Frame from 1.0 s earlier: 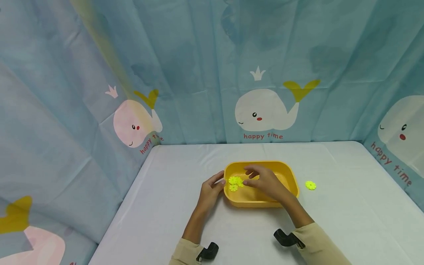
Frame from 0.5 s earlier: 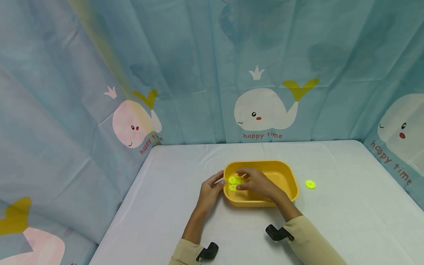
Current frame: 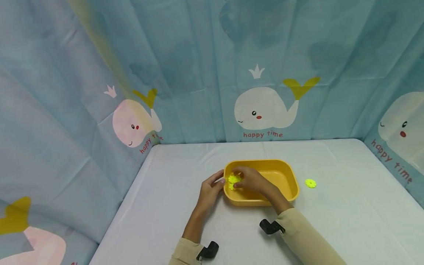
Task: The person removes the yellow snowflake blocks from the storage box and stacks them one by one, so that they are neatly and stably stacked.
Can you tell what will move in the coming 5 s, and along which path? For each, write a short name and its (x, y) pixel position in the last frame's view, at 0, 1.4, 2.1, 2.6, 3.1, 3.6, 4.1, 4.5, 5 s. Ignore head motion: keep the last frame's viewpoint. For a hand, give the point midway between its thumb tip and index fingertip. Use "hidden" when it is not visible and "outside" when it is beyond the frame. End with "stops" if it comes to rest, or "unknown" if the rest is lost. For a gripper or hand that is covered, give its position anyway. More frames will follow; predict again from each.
yellow snowflake block: hidden (232, 179) (241, 177) (255, 175) (275, 170) (293, 170) (305, 170) (312, 174) (312, 179)
right hand: (229, 181) (228, 182) (237, 180) (252, 178) (273, 172) (290, 170) (302, 171) (309, 177) (310, 181)

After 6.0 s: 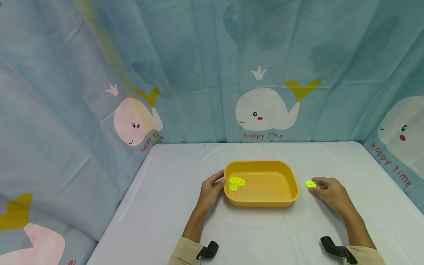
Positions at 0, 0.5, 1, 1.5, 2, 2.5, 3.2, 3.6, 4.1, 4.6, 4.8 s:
right hand: (310, 186) (312, 182) (308, 173) (289, 169) (266, 173) (247, 179) (234, 181) (230, 182) stops

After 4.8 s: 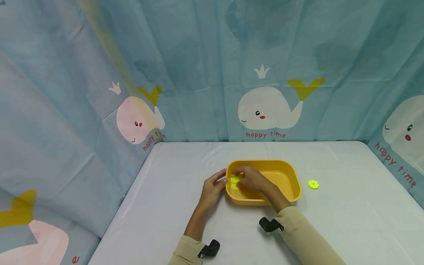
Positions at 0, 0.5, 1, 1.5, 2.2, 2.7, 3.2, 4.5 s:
yellow snowflake block: (235, 180) (234, 180) (234, 179) (236, 178) (249, 173) (265, 171) (283, 171) (312, 177)
right hand: (231, 181) (231, 181) (231, 182) (233, 181) (245, 175) (261, 174) (280, 172) (308, 178)

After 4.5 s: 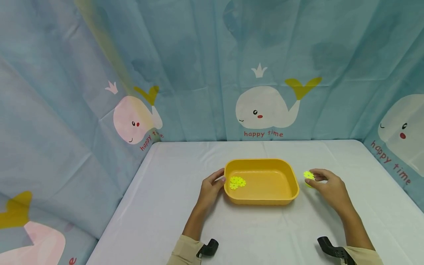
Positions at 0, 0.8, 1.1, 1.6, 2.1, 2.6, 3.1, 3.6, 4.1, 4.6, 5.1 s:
right hand: (305, 176) (310, 182) (310, 184) (310, 184) (310, 183) (305, 172) (281, 168) (260, 174) (248, 178) (239, 180) (236, 181)

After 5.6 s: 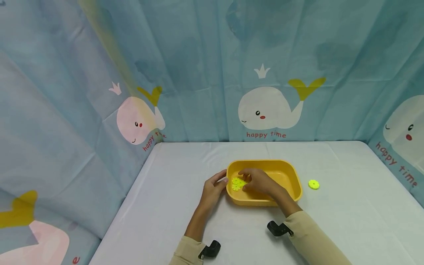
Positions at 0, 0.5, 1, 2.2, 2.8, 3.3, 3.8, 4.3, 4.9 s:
yellow snowflake block: (240, 182) (240, 182) (240, 182) (260, 176) (283, 173) (300, 173) (311, 178) (314, 182) (314, 182)
right hand: (236, 184) (235, 184) (235, 184) (256, 176) (279, 171) (297, 172) (307, 177) (312, 181) (311, 183)

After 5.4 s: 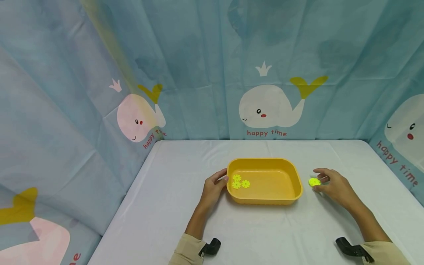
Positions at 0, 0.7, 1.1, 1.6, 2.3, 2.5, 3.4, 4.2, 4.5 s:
right hand: (312, 181) (304, 172) (293, 169) (276, 171) (256, 175) (251, 177) (242, 184) stops

